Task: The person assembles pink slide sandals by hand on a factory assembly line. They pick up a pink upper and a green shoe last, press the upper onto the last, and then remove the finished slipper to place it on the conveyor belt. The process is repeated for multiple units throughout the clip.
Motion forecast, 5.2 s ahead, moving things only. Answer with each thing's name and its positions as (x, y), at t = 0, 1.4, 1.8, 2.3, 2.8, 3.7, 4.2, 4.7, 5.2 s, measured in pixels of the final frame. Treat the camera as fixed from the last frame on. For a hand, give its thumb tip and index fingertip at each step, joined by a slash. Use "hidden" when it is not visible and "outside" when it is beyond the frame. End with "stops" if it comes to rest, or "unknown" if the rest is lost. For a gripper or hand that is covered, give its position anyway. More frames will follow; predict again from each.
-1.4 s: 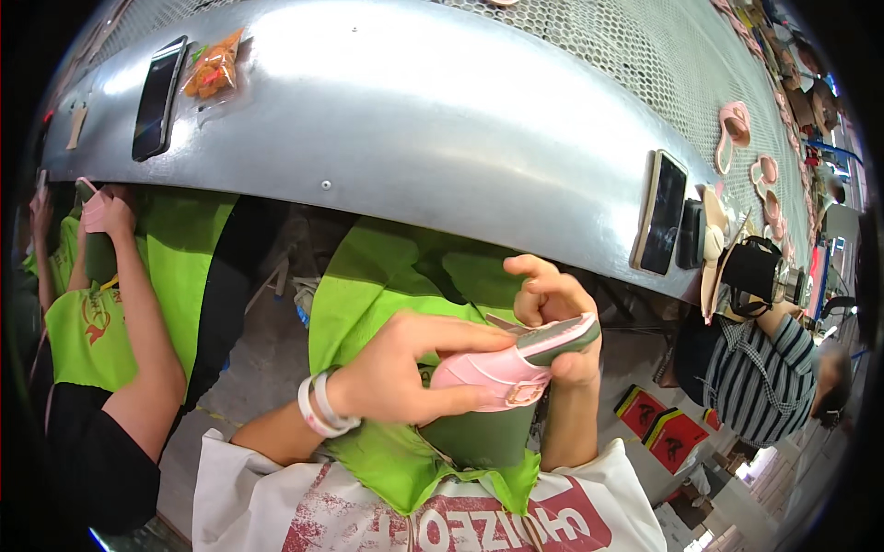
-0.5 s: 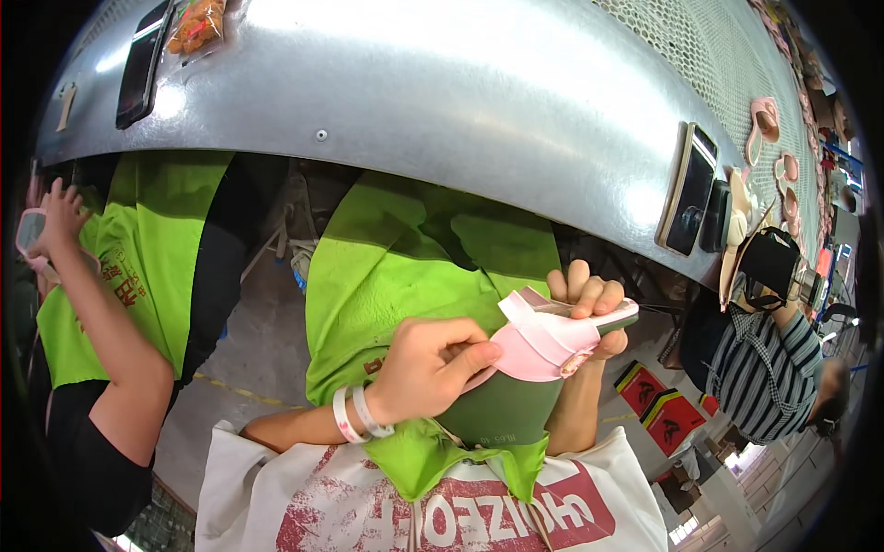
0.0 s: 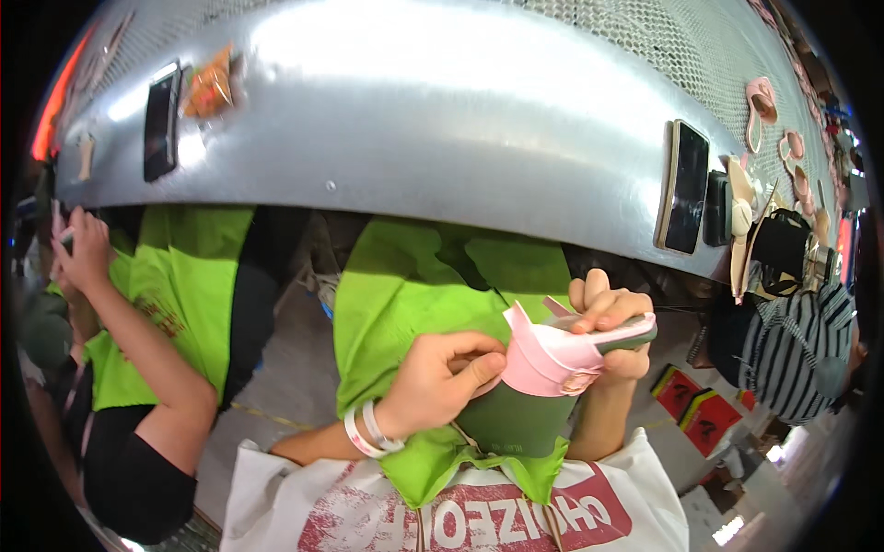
pink slide sandal with buckle: (559, 352) (436, 351) (485, 332) (505, 346) (507, 349) (503, 349) (509, 349) stops
green shoe last: (522, 413) (445, 414) (475, 362) (495, 369) (497, 373) (494, 372) (499, 372) stops
left hand: (506, 364)/(505, 366) (409, 328)/(438, 298) (394, 285)/(467, 271) (452, 314)/(486, 281) (461, 330)/(489, 290) (468, 363)/(473, 290) (491, 381)/(467, 288) (489, 383)/(471, 286) (489, 392)/(474, 283)
right hand: (601, 365)/(605, 329) (483, 406)/(463, 345) (552, 358)/(529, 300) (552, 330)/(513, 292) (542, 357)/(518, 299) (521, 389)/(523, 297) (516, 401)/(530, 304) (518, 399)/(537, 296) (515, 404)/(536, 295)

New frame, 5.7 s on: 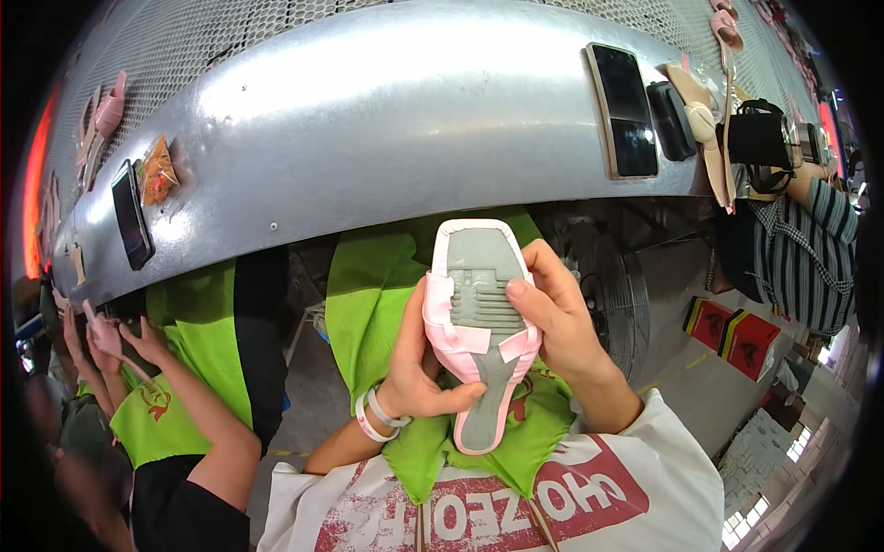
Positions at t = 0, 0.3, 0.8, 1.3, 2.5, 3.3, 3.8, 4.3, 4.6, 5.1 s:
pink slide sandal with buckle: (482, 327) (477, 317) (618, 143) outside stops
green shoe last: (479, 352) (458, 389) (500, 334) (333, 168) (335, 109) stops
left hand: (482, 390)/(442, 273) (459, 404)/(492, 314) (480, 400)/(454, 331) (336, 239)/(287, 190) outside outside outside outside outside (621, 3)/outside
right hand: (508, 286)/(509, 278) (529, 285)/(493, 249) (768, 127)/(666, 47) outside/(726, 549) (807, 377)/(787, 365) outside/(785, 517) (558, 210)/(544, 178) (530, 217)/(512, 200) (523, 236)/(507, 227) (630, 191)/(567, 145)

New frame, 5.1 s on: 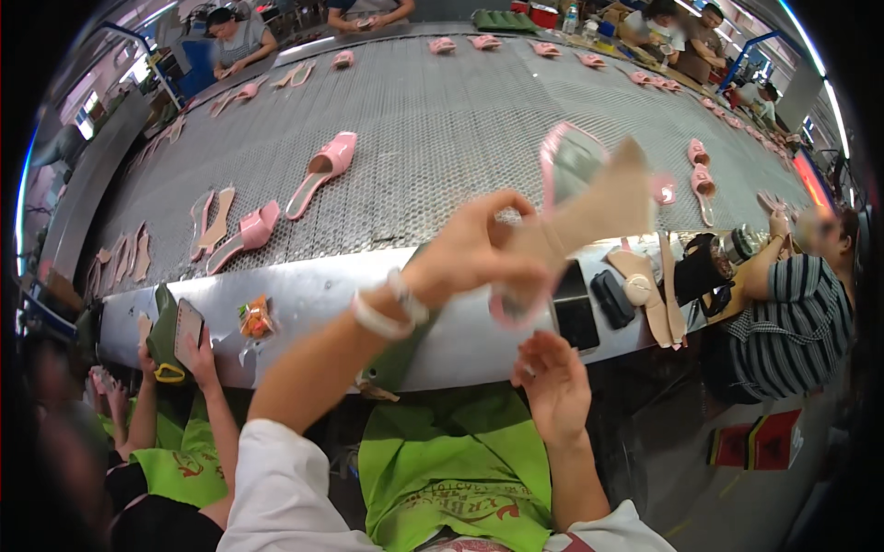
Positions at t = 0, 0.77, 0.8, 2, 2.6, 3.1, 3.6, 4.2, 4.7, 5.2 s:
green shoe last: (401, 345) (401, 345) (401, 345) (399, 438) (387, 443) (347, 428) (347, 428) (347, 428) (337, 478) (330, 490)
pink-edged gray insole: (555, 207) (461, 390) (456, 388) (399, 382) (386, 387) (354, 383) (354, 383) (354, 383) (323, 442) (324, 454)
pink buckled upper with beige lining: (587, 214) (230, 383) (247, 375) (338, 403) (325, 405) (370, 448) (344, 424) (349, 423) (344, 461) (339, 471)
left hand: (546, 274)/(536, 229) (336, 379)/(314, 353) (345, 364)/(320, 335) (387, 437)/(378, 431) (378, 438)/(365, 430) (369, 471)/(356, 439) (342, 430)/(341, 428) (343, 422)/(354, 429) (300, 436)/(315, 451) (313, 441)/(328, 451)
right hand: (573, 351)/(539, 334) (487, 403)/(474, 363) (484, 401)/(469, 361) (430, 446)/(397, 454) (416, 440)/(399, 440) (437, 454)/(454, 459) (422, 427)/(420, 417) (409, 417)/(402, 420) (347, 456)/(347, 457) (337, 474)/(349, 467)

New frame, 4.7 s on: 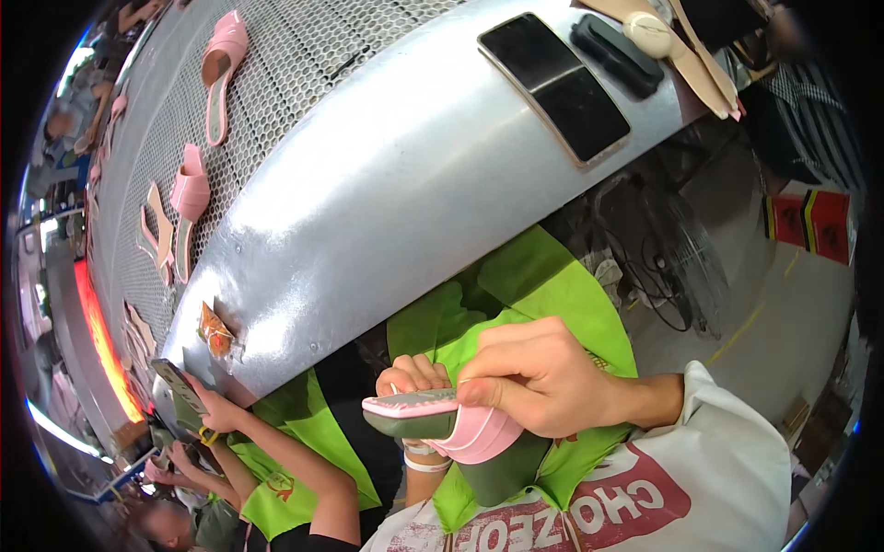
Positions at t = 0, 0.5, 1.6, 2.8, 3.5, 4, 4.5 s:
green shoe last: (477, 453) (474, 472) (493, 456) (525, 429) (539, 434) (394, 471) (423, 468)
pink-edged gray insole: (421, 403) (432, 414) (490, 371) (522, 333) (528, 357) (350, 407) (382, 425)
pink buckled upper with beige lining: (481, 431) (494, 430) (463, 434) (512, 376) (535, 384) (423, 412) (420, 421)
left hand: (384, 386)/(413, 392) (404, 383)/(429, 382) (451, 409)/(455, 407) (487, 410)/(495, 402) (514, 399)/(528, 399) (469, 455)/(454, 370) (437, 478)/(434, 379)
right hand: (466, 391)/(465, 390) (463, 422)/(472, 398) (467, 405)/(488, 364) (544, 344)/(507, 325) (578, 358)/(537, 342) (393, 426)/(348, 372) (464, 422)/(465, 405)

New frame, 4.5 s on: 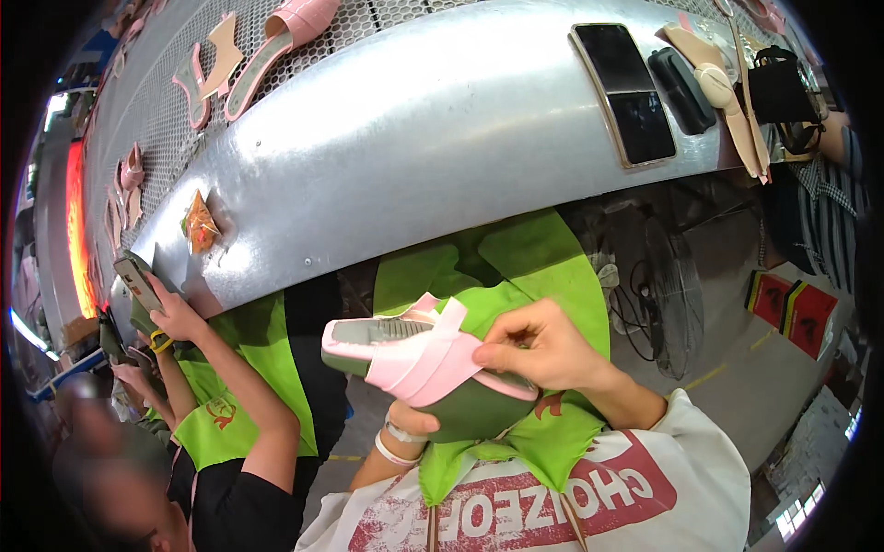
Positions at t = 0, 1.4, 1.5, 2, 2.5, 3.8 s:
green shoe last: (456, 400) (493, 362) stops
pink-edged gray insole: (421, 341) (492, 342) (494, 342) (489, 343) stops
pink buckled upper with beige lining: (425, 359) (490, 337) (490, 341) stops
left hand: (432, 425)/(444, 319) (457, 324)/(467, 285) (450, 322)/(467, 281) (447, 345)/(460, 284) (472, 357)/(455, 287) (483, 388)/(454, 289)
right hand: (476, 367)/(476, 352) (515, 330)/(501, 281) (516, 331)/(499, 283) (518, 348)/(498, 283) (511, 371)/(509, 282) (508, 390)/(507, 285)

